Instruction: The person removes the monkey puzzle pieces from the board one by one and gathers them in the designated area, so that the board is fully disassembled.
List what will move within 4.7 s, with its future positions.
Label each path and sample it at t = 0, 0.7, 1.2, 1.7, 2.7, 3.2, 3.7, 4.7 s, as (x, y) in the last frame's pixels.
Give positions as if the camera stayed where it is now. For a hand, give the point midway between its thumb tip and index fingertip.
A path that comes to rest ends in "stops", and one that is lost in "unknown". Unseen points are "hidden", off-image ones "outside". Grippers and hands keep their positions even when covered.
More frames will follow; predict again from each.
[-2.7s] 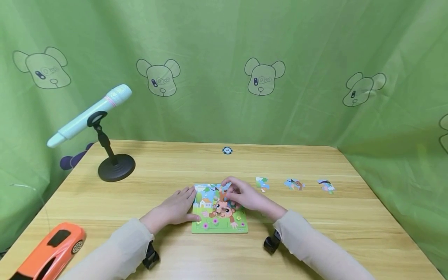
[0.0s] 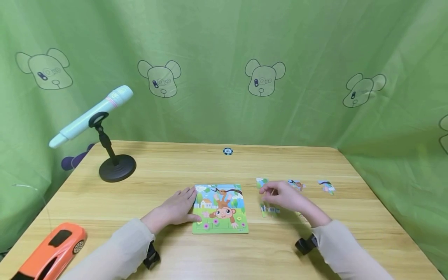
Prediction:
monkey eye and tree puzzle piece: (236, 205) (236, 205) (236, 205) (235, 204) (250, 195) (302, 191) (337, 206) (338, 207)
right hand: (272, 196) (247, 205) (247, 207) (248, 204) (265, 193) (317, 186) (348, 200) (340, 192)

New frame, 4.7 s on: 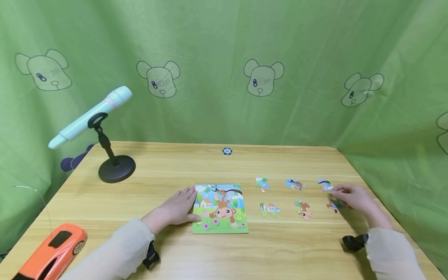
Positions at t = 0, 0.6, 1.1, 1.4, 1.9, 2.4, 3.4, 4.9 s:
flowered corner puzzle piece: (202, 223) (202, 223) (202, 223) (202, 223) (202, 223) (204, 219) (240, 223) (274, 248)
right hand: (339, 191) (271, 186) (227, 209) (217, 215) (217, 215) (218, 212) (254, 213) (265, 220)

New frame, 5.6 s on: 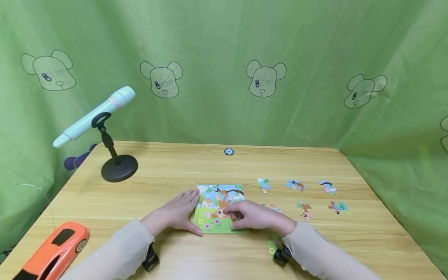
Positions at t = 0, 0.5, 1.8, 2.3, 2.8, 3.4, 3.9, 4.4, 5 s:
grass and pink flower edge puzzle piece: (222, 225) (222, 225) (222, 221) (247, 218) (288, 226) (316, 245) (319, 246) (313, 243) hidden
right hand: (237, 219) (238, 219) (239, 213) (262, 211) (302, 217) (328, 234) (330, 230) (291, 213) (254, 212)

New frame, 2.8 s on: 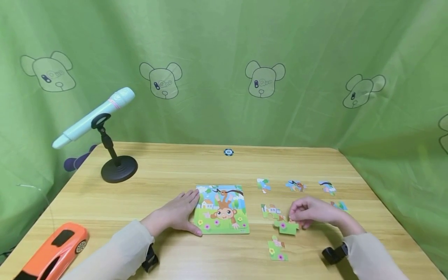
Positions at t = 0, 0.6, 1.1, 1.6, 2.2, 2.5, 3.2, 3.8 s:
grass and pink flower edge puzzle piece: (287, 226) (315, 245) (319, 246) (312, 243) hidden hidden hidden hidden
right hand: (301, 217) (327, 233) (329, 230) (290, 213) (254, 212) (248, 214) (248, 213) (255, 206)

